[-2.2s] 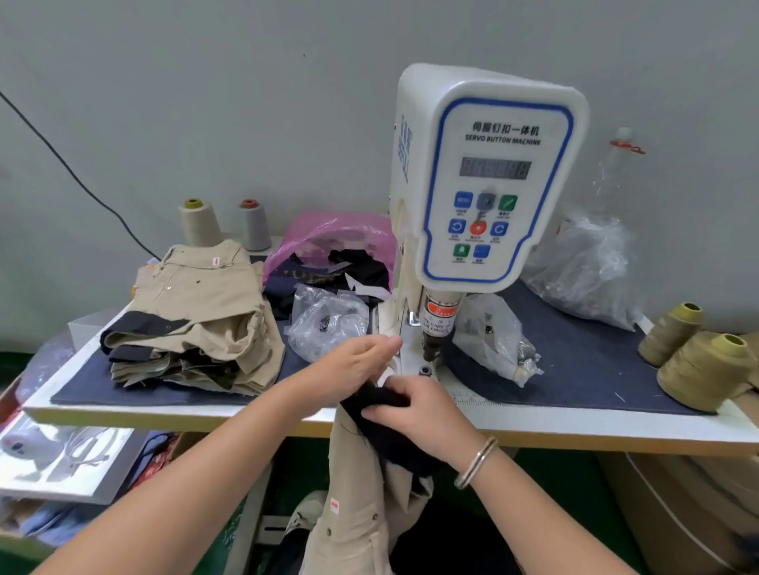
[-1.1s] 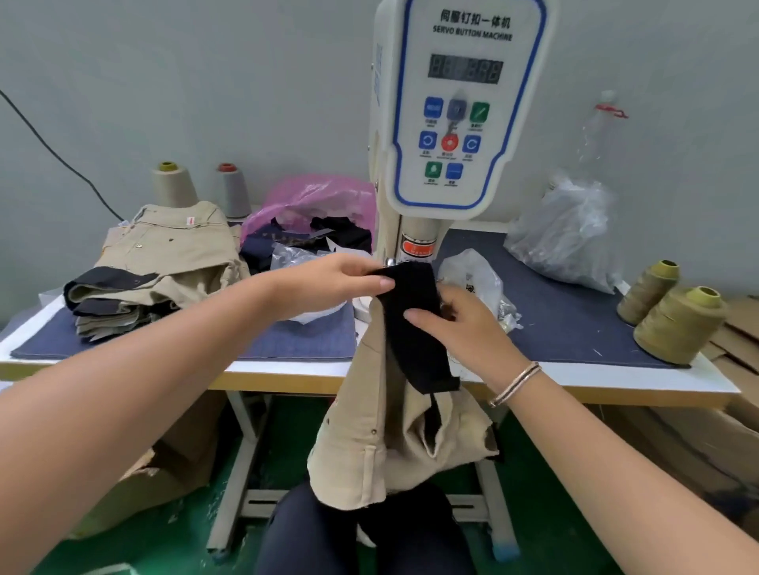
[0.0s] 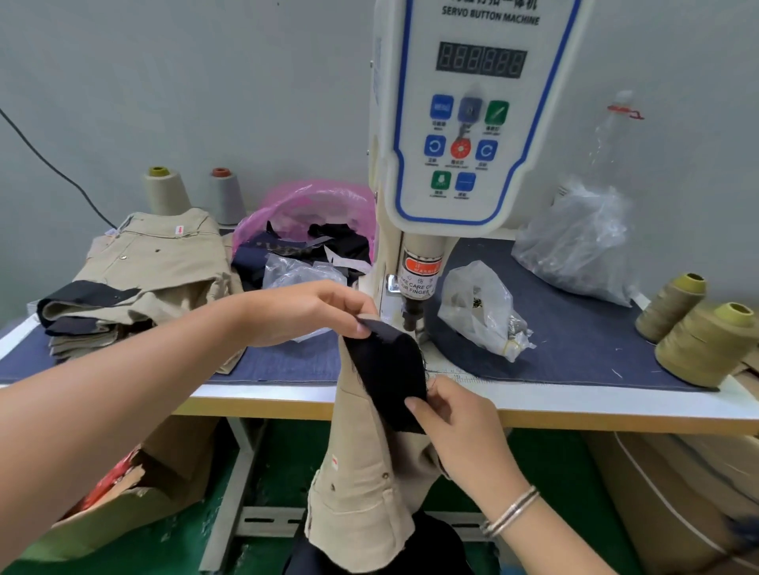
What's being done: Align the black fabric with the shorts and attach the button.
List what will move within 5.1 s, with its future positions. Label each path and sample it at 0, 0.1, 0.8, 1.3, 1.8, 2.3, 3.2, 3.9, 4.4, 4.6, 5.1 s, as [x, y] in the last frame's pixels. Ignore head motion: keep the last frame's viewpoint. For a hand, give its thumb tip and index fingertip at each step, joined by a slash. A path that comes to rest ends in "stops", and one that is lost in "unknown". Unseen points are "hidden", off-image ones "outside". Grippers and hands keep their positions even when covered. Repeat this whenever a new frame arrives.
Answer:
beige shorts: [365, 474] [364, 480] [367, 516] [341, 514] [362, 506] [403, 468] [375, 470] [361, 465] [355, 479] [348, 503] [338, 504]
black fabric piece: [389, 371] [378, 377] [361, 433] [348, 443] [350, 415] [396, 369] [377, 394] [364, 406] [359, 410] [365, 439] [356, 436]
left hand: [362, 337]/[369, 347] [349, 364]/[366, 371] [338, 426]/[338, 426] [328, 419]/[330, 404] [320, 402]/[324, 396] [356, 358]/[357, 365] [336, 359]/[340, 370] [337, 365]/[348, 370] [334, 368]/[346, 379] [358, 402]/[373, 413] [350, 392]/[374, 418]
right hand: [406, 395]/[420, 412] [410, 402]/[415, 411] [414, 419]/[425, 428] [374, 483]/[392, 502] [405, 420]/[406, 433] [445, 344]/[438, 353] [443, 379]/[438, 386] [478, 322]/[483, 315] [400, 436]/[402, 425] [387, 449]/[384, 428] [417, 442]/[419, 410]

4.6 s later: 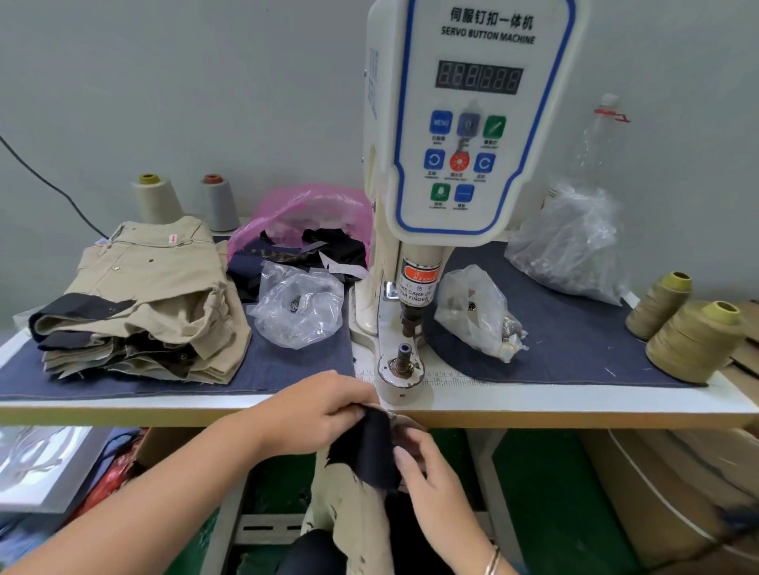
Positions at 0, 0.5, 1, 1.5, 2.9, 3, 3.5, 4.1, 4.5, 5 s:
beige shorts: [352, 510] [345, 513] [346, 502] [351, 500] [383, 441] [382, 439] [382, 439] [383, 447] [385, 471] [355, 473]
black fabric piece: [368, 446] [361, 445] [341, 422] [352, 412] [365, 363] [366, 362] [365, 362] [369, 368] [383, 400] [379, 416]
left hand: [360, 409]/[375, 419] [352, 400]/[379, 427] [327, 379]/[345, 395] [340, 363]/[368, 376] [327, 351]/[326, 360] [325, 350]/[324, 359] [325, 351]/[325, 360] [326, 359]/[324, 366] [341, 369]/[344, 375] [348, 378]/[351, 381]
right hand: [389, 454]/[385, 433] [419, 447]/[420, 415] [393, 458]/[397, 459] [380, 455]/[383, 454] [422, 340]/[425, 365] [422, 336]/[426, 362] [425, 336]/[435, 364] [429, 339]/[439, 367] [438, 384]/[459, 412] [469, 311]/[473, 307]

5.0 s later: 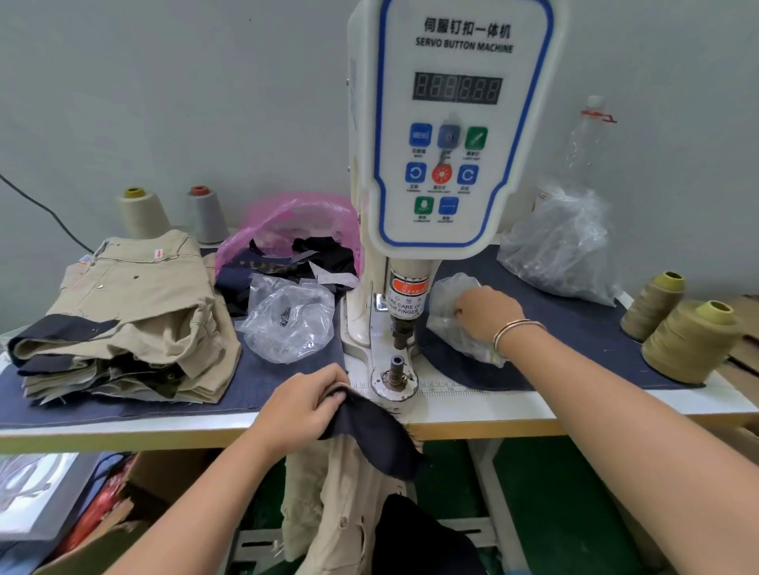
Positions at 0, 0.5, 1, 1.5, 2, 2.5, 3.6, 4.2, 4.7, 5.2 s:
small metal button cap: hidden hidden hidden hidden [464, 313] [408, 343] hidden hidden hidden hidden
right hand: [462, 318]/[466, 314] [459, 335]/[464, 319] [465, 310]/[467, 327] [467, 318]/[469, 329] [469, 307]/[466, 310] [399, 349]/[404, 357] [382, 355]/[384, 352] [397, 351]/[396, 345] [400, 349]/[411, 333] [399, 347]/[411, 331]

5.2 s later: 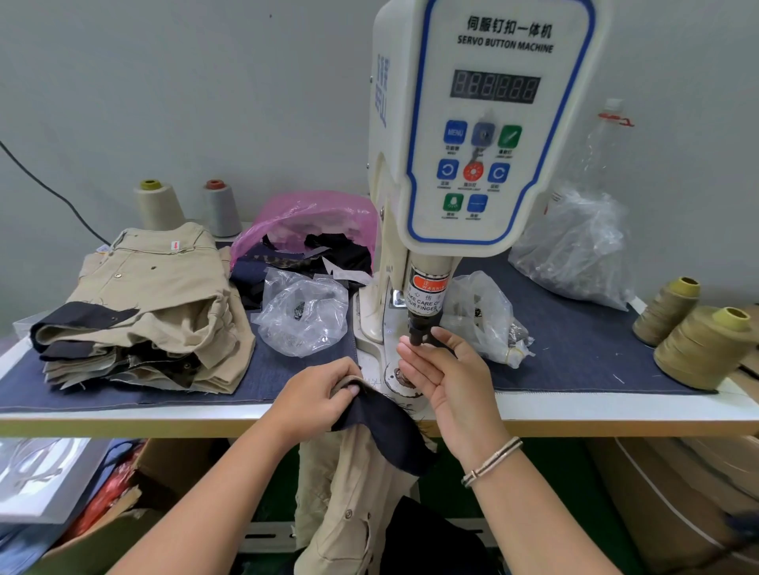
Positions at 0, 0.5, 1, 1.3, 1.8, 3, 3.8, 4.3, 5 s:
right hand: [414, 344]/[426, 329] [414, 345]/[422, 330] [415, 343]/[423, 331] [415, 347]/[422, 332] [414, 354]/[414, 341] [410, 358]/[407, 352] [481, 314]/[475, 306] [411, 349]/[411, 348] [410, 350]/[407, 355]

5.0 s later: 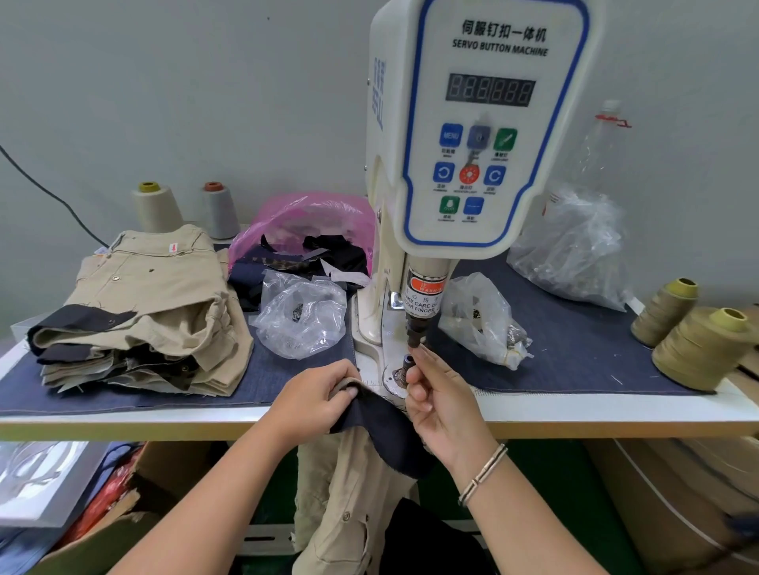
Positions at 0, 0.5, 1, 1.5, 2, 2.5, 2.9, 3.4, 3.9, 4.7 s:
black fabric piece: [383, 428] [385, 428] [385, 428] [383, 428] [383, 428] [384, 428] [383, 427] [382, 427] [383, 427] [347, 424]
left hand: [350, 391]/[357, 393] [351, 390]/[357, 393] [351, 389]/[357, 393] [352, 389]/[357, 392] [354, 389]/[356, 393] [353, 388]/[356, 392] [352, 389]/[357, 392] [351, 390]/[355, 393] [352, 388]/[354, 394] [338, 397]/[342, 404]
right hand: [409, 352]/[406, 357] [424, 349]/[419, 351] [474, 339]/[466, 346] [479, 315]/[475, 314] [480, 320]/[486, 314] [482, 309]/[477, 316] [456, 324]/[458, 333] [405, 351]/[410, 357] [417, 352]/[406, 350] [305, 329]/[306, 323]

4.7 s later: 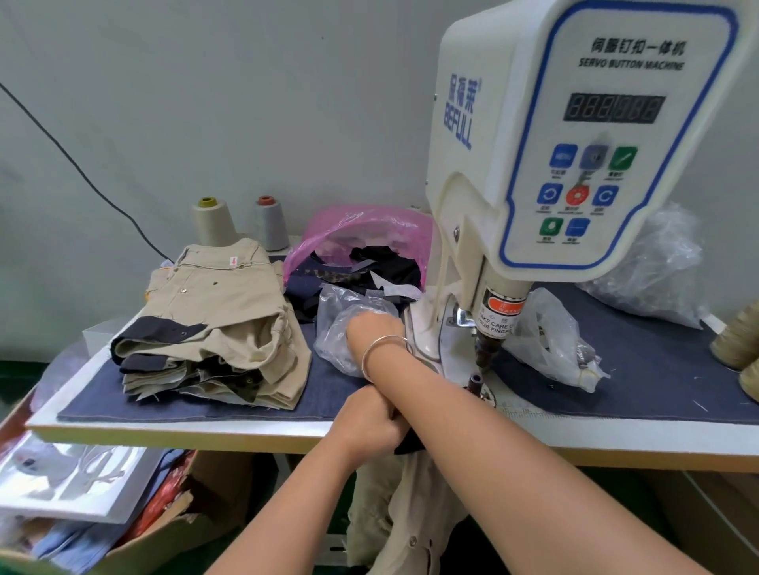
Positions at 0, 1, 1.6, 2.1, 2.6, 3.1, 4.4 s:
beige shorts: [409, 510] [403, 505] [405, 504] [411, 505] [417, 512] [417, 515] [420, 528]
black fabric piece: [409, 443] [411, 445] [410, 445] [432, 454] [446, 449] [446, 451] [448, 461]
left hand: [401, 415]/[402, 421] [398, 413]/[395, 420] [401, 416]/[396, 420] [411, 410]/[403, 421] [413, 408]/[419, 414] [414, 408]/[418, 413] [446, 422]/[446, 428]
right hand: [359, 342]/[358, 335] [357, 329]/[351, 317] [346, 321]/[341, 320] [383, 367]/[382, 370] [480, 372]/[484, 374] [476, 373]/[477, 372] [477, 473]/[480, 420]

